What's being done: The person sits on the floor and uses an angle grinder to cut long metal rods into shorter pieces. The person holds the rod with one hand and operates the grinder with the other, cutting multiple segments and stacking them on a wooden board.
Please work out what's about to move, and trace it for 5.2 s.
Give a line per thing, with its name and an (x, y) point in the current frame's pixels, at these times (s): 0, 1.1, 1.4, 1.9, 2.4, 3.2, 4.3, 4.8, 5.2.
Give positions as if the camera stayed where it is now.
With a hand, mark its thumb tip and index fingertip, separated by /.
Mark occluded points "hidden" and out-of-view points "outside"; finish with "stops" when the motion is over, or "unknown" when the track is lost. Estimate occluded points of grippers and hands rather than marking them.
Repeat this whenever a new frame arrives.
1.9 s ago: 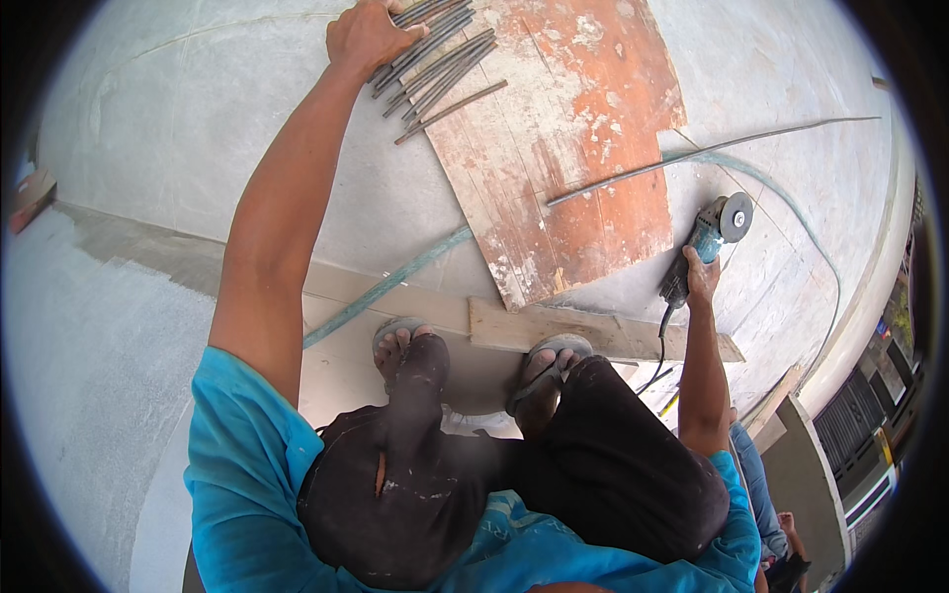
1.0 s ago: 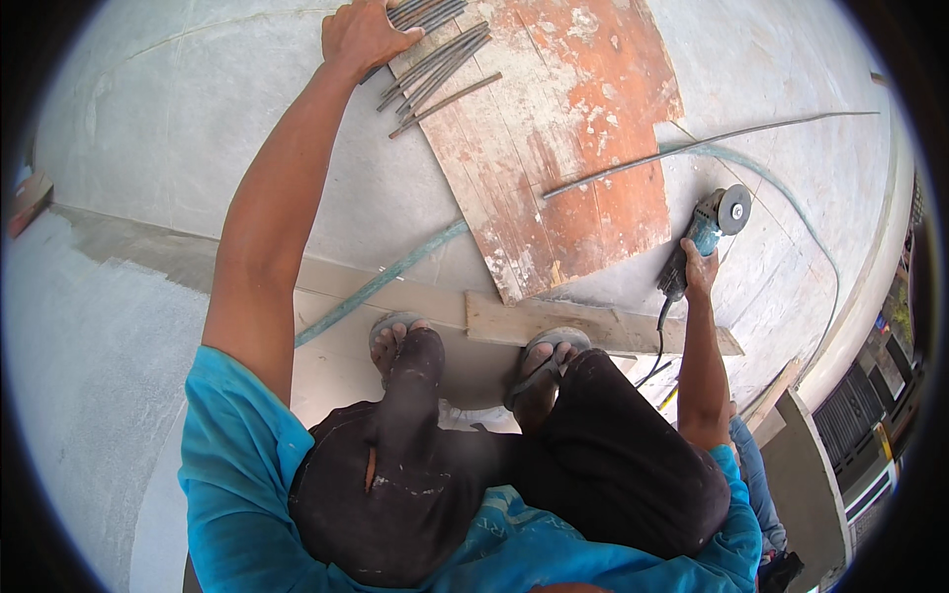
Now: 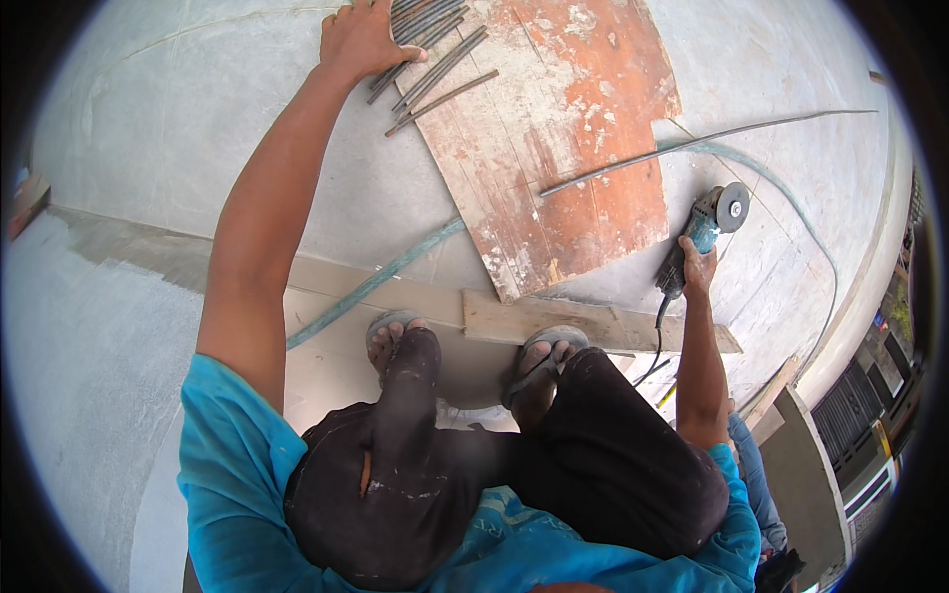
blue angle grinder: (703, 231) (702, 230) (701, 230) (701, 231) (693, 225) (687, 223) (697, 221) (696, 221) (714, 257)
long metal rod: (692, 141) (692, 141) (692, 141) (692, 141) (692, 141) (692, 141) (624, 129) (653, 115) (652, 119)
short rusty metal rod: (442, 99) (442, 99) (442, 99) (459, 87) (563, 138) (568, 160) (496, 151) (493, 152) (498, 158)
bunch of short metal rods: (423, 33) (425, 30) (424, 28) (396, 37) stops
left hand: (416, 55)/(382, 9) (423, 60)/outside (420, 64)/outside (445, 91)/(434, 75) (561, 134)/(554, 122) (585, 157)/(574, 132) (510, 151)/(499, 132) (507, 150)/(497, 127) (654, 314)/(641, 251)
right hand: (681, 238)/(691, 235) (681, 237)/(690, 233) (681, 236)/(690, 234) (678, 236)/(688, 235) (670, 229)/(687, 233) (669, 226)/(687, 232) (672, 225)/(687, 231) (672, 226)/(685, 225) (690, 265)/(699, 252)

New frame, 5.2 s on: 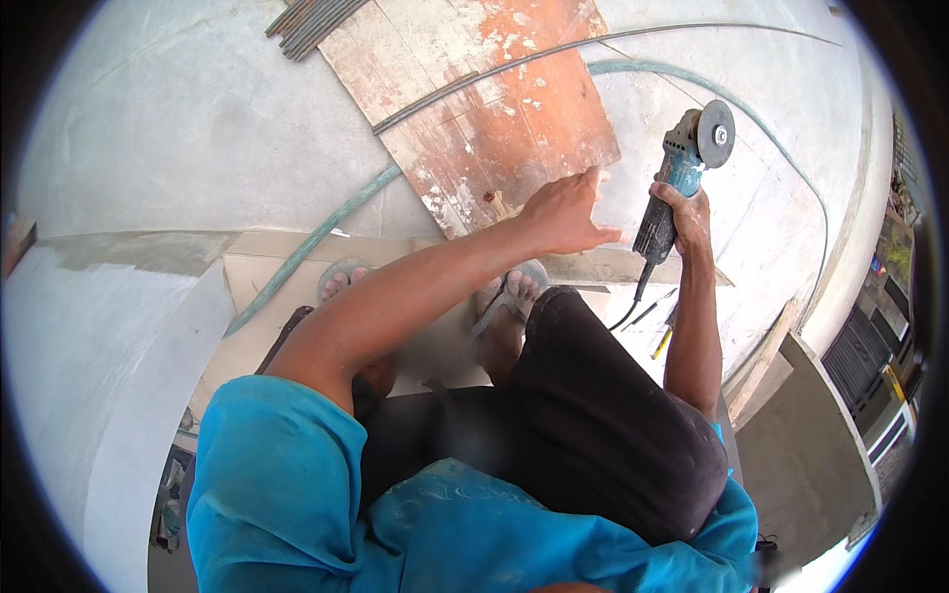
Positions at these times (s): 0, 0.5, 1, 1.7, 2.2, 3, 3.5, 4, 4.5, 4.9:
blue angle grinder: (679, 178) (675, 220) (672, 194) (662, 191) (660, 184) (607, 137) (568, 123) (561, 119) stops
long metal rod: (586, 42) (586, 42) (586, 42) (586, 42) (586, 42) (623, 29) (625, 37) stops
short rusty metal rod: (424, 99) (424, 99) (424, 99) (424, 99) (424, 99) (420, 99) (444, 93) stops
left hand: (615, 234)/(593, 174) (639, 310)/(621, 237) (611, 298)/(610, 217) (602, 284)/(595, 240) (591, 285)/(592, 254) (416, 132)/(416, 125) (419, 111)/(417, 116) (415, 114)/(419, 113) stops
right hand: (653, 187)/(662, 176) (662, 244)/(644, 199) (651, 207)/(645, 186) (641, 195)/(645, 182) (638, 193)/(641, 180) (589, 165)/(601, 144) (551, 144)/(568, 122) (543, 137)/(561, 113) stops

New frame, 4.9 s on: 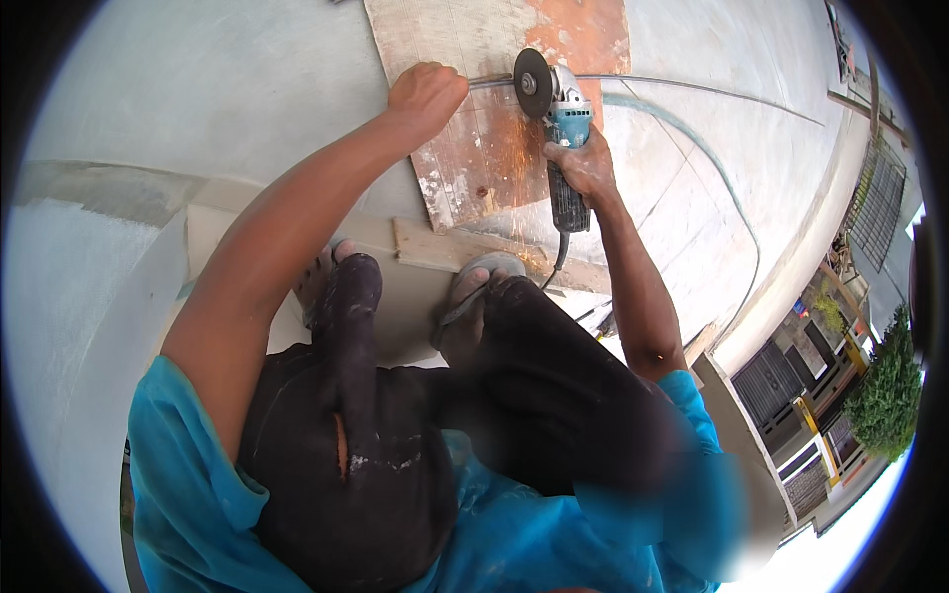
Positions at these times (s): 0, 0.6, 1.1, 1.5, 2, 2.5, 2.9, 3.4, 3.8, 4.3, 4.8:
blue angle grinder: (566, 133) (573, 144) (576, 163) (567, 149) (560, 147) (563, 143) (567, 143) stops
long metal rod: (638, 79) (645, 81) (645, 89) (645, 90) (661, 90) (664, 92) (650, 90) stops
short rusty metal rod: (472, 82) (466, 85) (448, 71) stops
left hand: (433, 97)/(437, 96) (445, 97)/(447, 99) (437, 112)/(444, 111) (445, 117)/(445, 117) (441, 116)/(442, 115) (445, 116)/(443, 117) (457, 118)/(454, 120) stops
right hand: (546, 147)/(560, 127) (555, 162)/(569, 143) (558, 180)/(573, 161) (550, 165)/(564, 143) (542, 163)/(561, 139) (542, 161)/(562, 137) (548, 158)/(561, 138) (550, 157)/(561, 137) (552, 158)/(565, 138) stops

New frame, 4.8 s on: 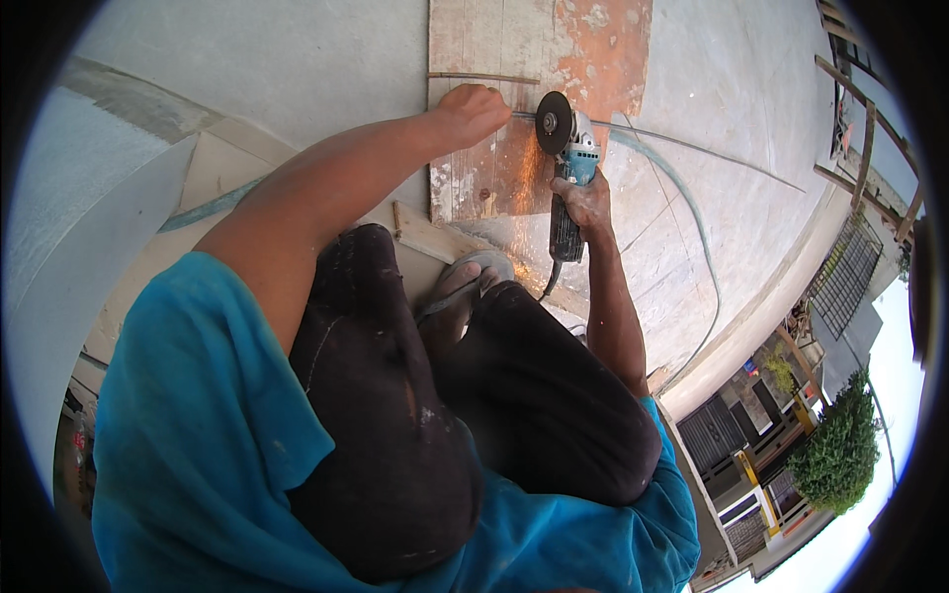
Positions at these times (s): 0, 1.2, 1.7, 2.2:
blue angle grinder: (574, 169) (613, 269) (626, 275) (616, 277)
short gray metal rod: hidden (453, 103) (517, 116) (445, 110)
left hand: (477, 120)/(477, 121) (495, 114)/(477, 103) (530, 125)/(509, 126) (442, 119)/(431, 114)
right hand: (554, 182)/(568, 168) (594, 268)/(602, 262) (612, 274)/(615, 268) (604, 275)/(607, 269)

